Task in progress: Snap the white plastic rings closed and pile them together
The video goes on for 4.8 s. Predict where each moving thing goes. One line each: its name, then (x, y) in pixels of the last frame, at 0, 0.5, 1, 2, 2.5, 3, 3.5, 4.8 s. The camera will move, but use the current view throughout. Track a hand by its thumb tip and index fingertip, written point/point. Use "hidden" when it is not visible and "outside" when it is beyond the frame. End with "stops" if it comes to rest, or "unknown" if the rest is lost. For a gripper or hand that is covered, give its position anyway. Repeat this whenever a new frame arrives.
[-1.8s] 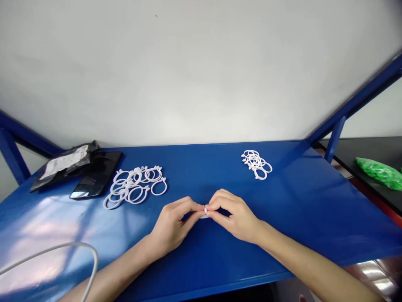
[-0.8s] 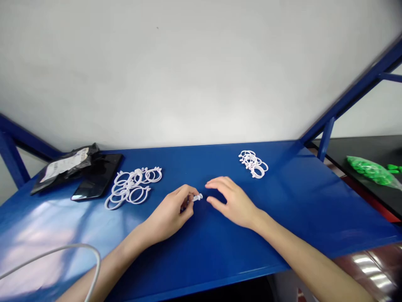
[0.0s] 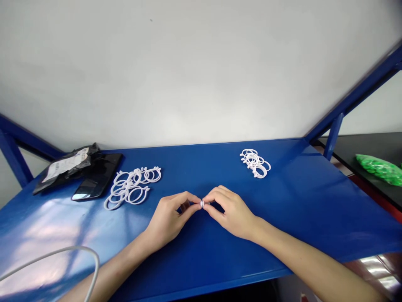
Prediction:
white plastic ring: (202, 204) (204, 211) (212, 185) (243, 172) stops
white plastic ring: hidden hidden hidden (160, 179) (176, 191) (203, 210) (203, 203) (203, 200)
white plastic ring: hidden hidden hidden (167, 176) (174, 184) (201, 205) (197, 202) (156, 178)
left hand: (200, 205)/(200, 205) (202, 212)/(205, 214) (181, 185)/(181, 178) (163, 180)/(162, 178) (175, 179)/(173, 180) (200, 198)/(199, 200) (193, 198)/(193, 201) (194, 199)/(197, 197)
right hand: (205, 204)/(204, 206) (207, 212)/(205, 217) (212, 190)/(212, 192) (218, 185)/(215, 183) (211, 196)/(210, 191) (195, 228)/(193, 205) (202, 217)/(197, 197) (207, 195)/(202, 201)

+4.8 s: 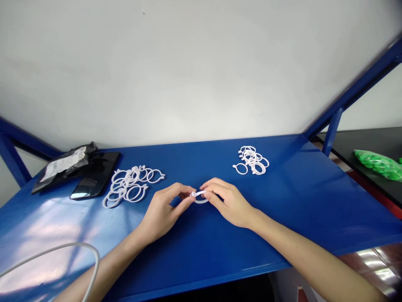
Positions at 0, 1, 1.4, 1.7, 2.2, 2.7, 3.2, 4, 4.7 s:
white plastic ring: (201, 197) (199, 200) (200, 206) (201, 206) (241, 166) (242, 175) stops
white plastic ring: (155, 176) (155, 176) (155, 176) (155, 176) (155, 177) (194, 198) (193, 204) (198, 202) (201, 206)
left hand: (192, 196)/(195, 195) (198, 199)/(197, 201) (201, 204)/(199, 209) (202, 203)/(199, 209) (162, 177)/(157, 179) (192, 198)/(192, 200) (196, 196)/(196, 197) (197, 197)/(199, 199) (200, 207)/(202, 208)
right hand: (205, 193)/(200, 198) (202, 197)/(200, 201) (202, 202)/(203, 208) (202, 204)/(203, 208) (236, 163)/(235, 165) (203, 200)/(198, 193) (201, 200)/(201, 201) (202, 198)/(201, 201) (203, 208)/(204, 213)

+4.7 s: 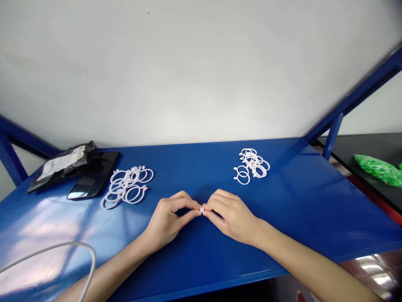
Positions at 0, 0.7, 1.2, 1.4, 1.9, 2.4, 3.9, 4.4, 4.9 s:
white plastic ring: (202, 210) (208, 191) (235, 178) (244, 173) (244, 173) (244, 173) hidden hidden hidden
white plastic ring: hidden hidden hidden (191, 191) (199, 202) (200, 205) (233, 169) stops
white plastic ring: hidden hidden hidden (152, 170) (152, 170) (152, 170) (195, 197) (199, 207) (201, 205)
left hand: (200, 210)/(203, 211) (179, 183)/(180, 176) (167, 177)/(166, 180) (191, 199)/(190, 204) (192, 197)/(192, 194) (197, 201)/(199, 203) (196, 206)/(196, 209) (193, 201)/(195, 197) (198, 202)/(200, 203)
right hand: (204, 211)/(204, 217) (207, 195)/(208, 197) (229, 173)/(228, 171) (207, 192)/(205, 189) (204, 200)/(201, 202) (204, 201)/(201, 205) (206, 196)/(203, 192) (203, 202)/(203, 206) (203, 204)/(201, 207)

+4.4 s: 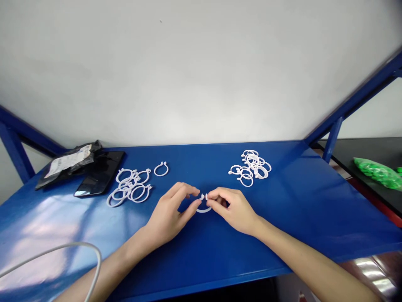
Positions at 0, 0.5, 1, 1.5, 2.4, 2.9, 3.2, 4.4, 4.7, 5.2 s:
white plastic ring: (203, 205) (205, 203) (207, 209) (226, 176) hidden hidden hidden hidden hidden hidden
white plastic ring: (161, 169) (161, 169) (161, 169) (164, 168) (205, 196) (208, 202) (207, 206) (225, 176) hidden hidden
white plastic ring: hidden hidden hidden hidden (143, 176) (143, 176) (143, 176) hidden hidden (189, 185)
left hand: (198, 199)/(199, 196) (202, 200)/(204, 202) (205, 210)/(205, 213) (175, 175)/(172, 169) (199, 197)/(201, 206) (203, 200)/(203, 199) (203, 202)/(202, 205) (180, 180)/(178, 178) (151, 173)/(145, 179) (187, 189)/(186, 192)
right hand: (207, 201)/(207, 204) (207, 202)/(205, 206) (208, 212)/(205, 217) (224, 181)/(222, 183) (207, 199)/(205, 195) (208, 198)/(206, 201) (208, 199)/(206, 206) (222, 181)/(221, 183) (245, 167)/(247, 164) (208, 200)/(204, 188)

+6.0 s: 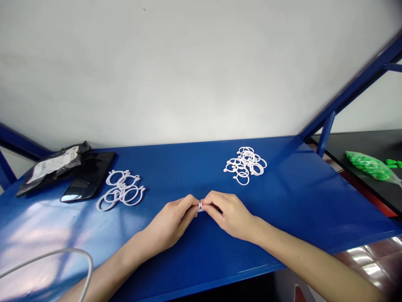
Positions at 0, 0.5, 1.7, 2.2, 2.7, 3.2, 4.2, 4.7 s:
white plastic ring: (200, 206) (201, 205) (265, 174) stops
white plastic ring: (131, 195) (131, 195) (163, 191) (198, 204) (200, 206) (201, 202) hidden hidden
white plastic ring: (129, 180) (129, 180) (129, 180) (129, 180) (129, 180) (129, 180) (176, 186) (195, 201)
left hand: (197, 207)/(197, 214) (196, 208)/(199, 214) (164, 184)/(163, 182) (196, 202)/(196, 200) (198, 205)/(199, 205) (199, 206)/(202, 205) (179, 188)/(181, 185) (196, 200)/(195, 203)
right hand: (204, 204)/(202, 210) (203, 207)/(202, 212) (203, 202)/(198, 192) (200, 202)/(198, 201) (201, 204)/(201, 209) (200, 203)/(202, 207) (204, 199)/(201, 193) (199, 203)/(199, 203)

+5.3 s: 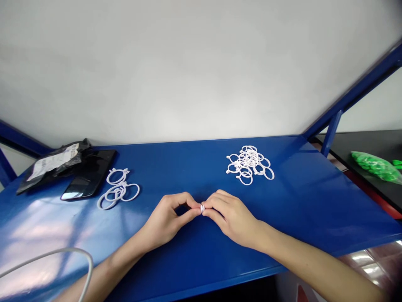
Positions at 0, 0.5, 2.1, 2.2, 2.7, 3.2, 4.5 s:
white plastic ring: (116, 177) (116, 177) hidden (122, 170) (202, 201) (203, 202) (247, 157)
right hand: (203, 209)/(202, 214) (206, 210)/(204, 216) (217, 184)/(213, 182) (216, 185)/(212, 183) (207, 199)/(204, 194) (204, 201)/(202, 204) (242, 156)/(238, 156)

